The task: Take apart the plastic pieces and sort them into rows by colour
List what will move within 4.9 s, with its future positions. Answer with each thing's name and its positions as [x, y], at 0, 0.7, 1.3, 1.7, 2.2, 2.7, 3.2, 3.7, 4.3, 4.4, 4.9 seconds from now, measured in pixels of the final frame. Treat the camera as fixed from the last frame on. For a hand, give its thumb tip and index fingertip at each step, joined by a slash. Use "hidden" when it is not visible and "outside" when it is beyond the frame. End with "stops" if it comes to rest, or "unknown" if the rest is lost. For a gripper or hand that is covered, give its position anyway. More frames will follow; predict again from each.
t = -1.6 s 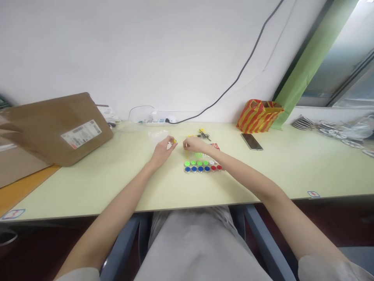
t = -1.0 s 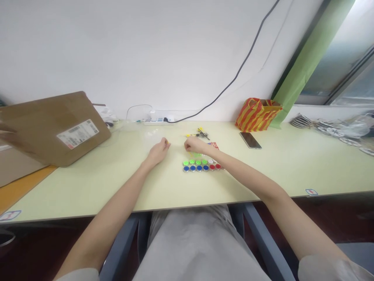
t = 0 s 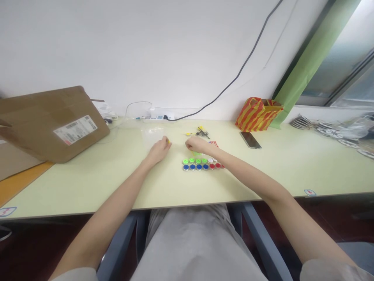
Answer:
yellow plastic disc: [169, 143] [186, 146] [180, 147] [175, 155] [177, 159] stops
yellow plastic disc: [188, 134] [188, 134] [188, 134] [188, 134] [188, 134] [188, 132] [181, 133] [186, 147] [177, 147] [176, 148] hidden
yellow plastic stick: [192, 133] [192, 133] [192, 133] [192, 133] [192, 133] [188, 133] [183, 133] [189, 144] [192, 145] [192, 145] [187, 148]
left hand: [171, 143]/[169, 143] [189, 151]/[186, 146] [182, 150]/[181, 147] [176, 160]/[176, 158] [181, 165]/[177, 162] [176, 167]/[180, 161] [178, 144]/[178, 133] [188, 152]/[187, 155] [180, 148]/[183, 150] [180, 148]/[182, 152] [186, 150]/[182, 155]
right hand: [193, 148]/[190, 151] [189, 143]/[187, 144] [194, 145]/[191, 147] [195, 143]/[192, 145] [203, 135]/[200, 135] [190, 133]/[188, 134] [182, 136]/[180, 134] [189, 151]/[191, 151] [193, 139]/[192, 145] [192, 139]/[191, 145] [191, 142]/[190, 144]

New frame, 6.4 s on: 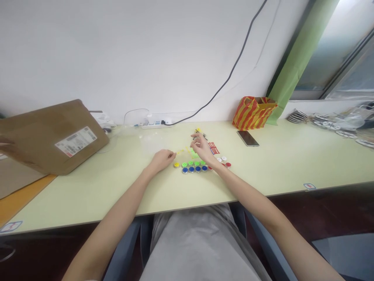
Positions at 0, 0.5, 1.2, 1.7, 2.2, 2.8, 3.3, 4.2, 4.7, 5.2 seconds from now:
yellow plastic stick: [180, 152] [178, 153] [178, 154] [182, 155] [184, 153] [186, 153] [188, 153] stops
left hand: [177, 154]/[170, 162] [174, 153]/[176, 153] [175, 154]/[177, 154] [179, 154]/[180, 154] [182, 150]/[181, 150] [182, 153]/[183, 152] [185, 153]/[185, 153] stops
right hand: [193, 146]/[191, 137] [196, 143]/[196, 132] [203, 139]/[206, 126] [205, 138]/[207, 125] [206, 137]/[208, 124] [204, 139]/[203, 128] [203, 139]/[204, 128] [202, 141]/[201, 129] stops

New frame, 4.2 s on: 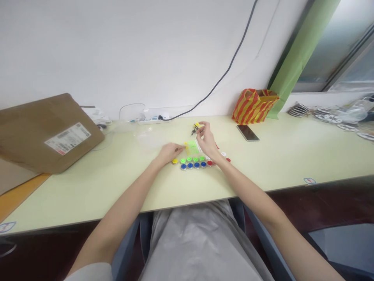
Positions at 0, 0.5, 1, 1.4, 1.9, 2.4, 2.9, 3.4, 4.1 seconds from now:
yellow plastic disc: hidden hidden hidden hidden hidden [167, 150] [165, 163] [163, 160] hidden
left hand: [183, 149]/[186, 148] [182, 150]/[186, 147] [185, 150]/[186, 147] [187, 151]/[186, 146] [187, 151]/[186, 147] [171, 152]/[176, 147] [165, 168]/[166, 162] [164, 163]/[161, 162] [164, 159]/[169, 152]
right hand: [200, 136]/[199, 124] [200, 137]/[198, 125] [199, 137]/[197, 126] [199, 137]/[197, 126] [199, 137]/[197, 126] [199, 138]/[197, 126] [200, 137]/[197, 126] [199, 138]/[195, 127] [198, 140]/[193, 130]

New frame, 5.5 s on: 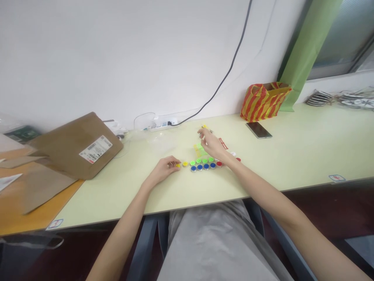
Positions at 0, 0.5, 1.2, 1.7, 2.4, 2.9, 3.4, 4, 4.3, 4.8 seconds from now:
yellow plastic disc: [204, 127] [204, 127] [204, 127] [202, 125] [192, 138] [195, 147] [197, 150] [185, 153] [185, 154] [181, 152]
yellow plastic stick: hidden hidden hidden hidden [201, 136] [199, 153] [200, 155] [208, 142] [196, 157] [196, 154]
left hand: [181, 168]/[181, 165] [183, 167]/[184, 164] [181, 146]/[184, 145] [174, 145]/[179, 144] [192, 151]/[190, 139] [198, 156]/[197, 156] [201, 160]/[198, 160] [189, 153]/[193, 156] [190, 155]/[196, 157] [194, 156]/[193, 161]
right hand: [205, 142]/[198, 134] [204, 143]/[197, 136] [212, 128]/[209, 124] [203, 125]/[203, 124] [199, 139]/[201, 138] [200, 154]/[199, 158] [202, 158]/[203, 159] [209, 142]/[208, 144] [203, 152]/[201, 156] [204, 152]/[200, 155]

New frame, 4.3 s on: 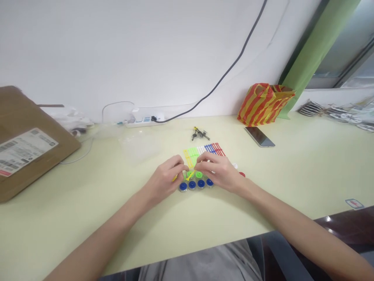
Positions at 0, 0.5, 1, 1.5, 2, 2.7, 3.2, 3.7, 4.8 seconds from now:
yellow plastic disc: [175, 178] [167, 169] [163, 164] [160, 159] [167, 160] [167, 161] [168, 157] [171, 156] [173, 156]
yellow plastic stick: [191, 174] [190, 169] [168, 159] [170, 162] [179, 162] [182, 161] [182, 160] [184, 160] [185, 160]
left hand: [181, 170]/[190, 174] [187, 172]/[185, 179] [166, 164]/[162, 172] [167, 159]/[168, 159] [176, 160]/[179, 160] [177, 161]/[181, 158] [179, 158]/[181, 154] [183, 159]/[184, 159] [186, 159]/[186, 160]
right hand: [201, 167]/[196, 172] [202, 166]/[196, 171] [209, 161]/[201, 165] stops

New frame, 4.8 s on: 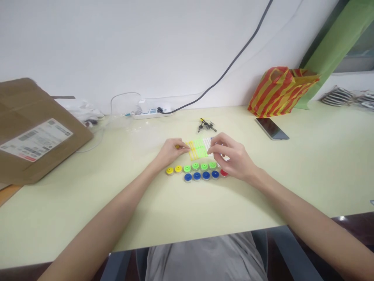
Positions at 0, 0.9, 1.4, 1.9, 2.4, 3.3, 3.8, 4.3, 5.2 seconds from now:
yellow plastic disc: [178, 147] [169, 138] [150, 170] [148, 172] [160, 173] [159, 174] [159, 174] [159, 174] hidden
yellow plastic disc: [202, 119] [202, 119] [202, 119] [202, 119] [202, 119] [202, 119] [201, 117] [196, 117] [188, 149]
yellow plastic stick: [205, 123] [205, 123] [205, 123] [205, 123] [205, 123] [205, 123] [204, 120] [200, 117] [193, 149]
left hand: [192, 150]/[191, 151] [176, 139]/[177, 131] [158, 174]/[156, 172] [150, 174]/[153, 171] [162, 176]/[166, 171] [165, 126]/[170, 130] [161, 138]/[167, 136] [169, 138]/[173, 136] [193, 155]/[199, 148]
right hand: [217, 152]/[209, 157] [217, 152]/[209, 157] [217, 153]/[209, 157] [217, 153]/[209, 158] [217, 153]/[209, 158] [213, 121]/[205, 116] [206, 117]/[204, 117] [207, 119]/[204, 121] [197, 152]/[191, 150]

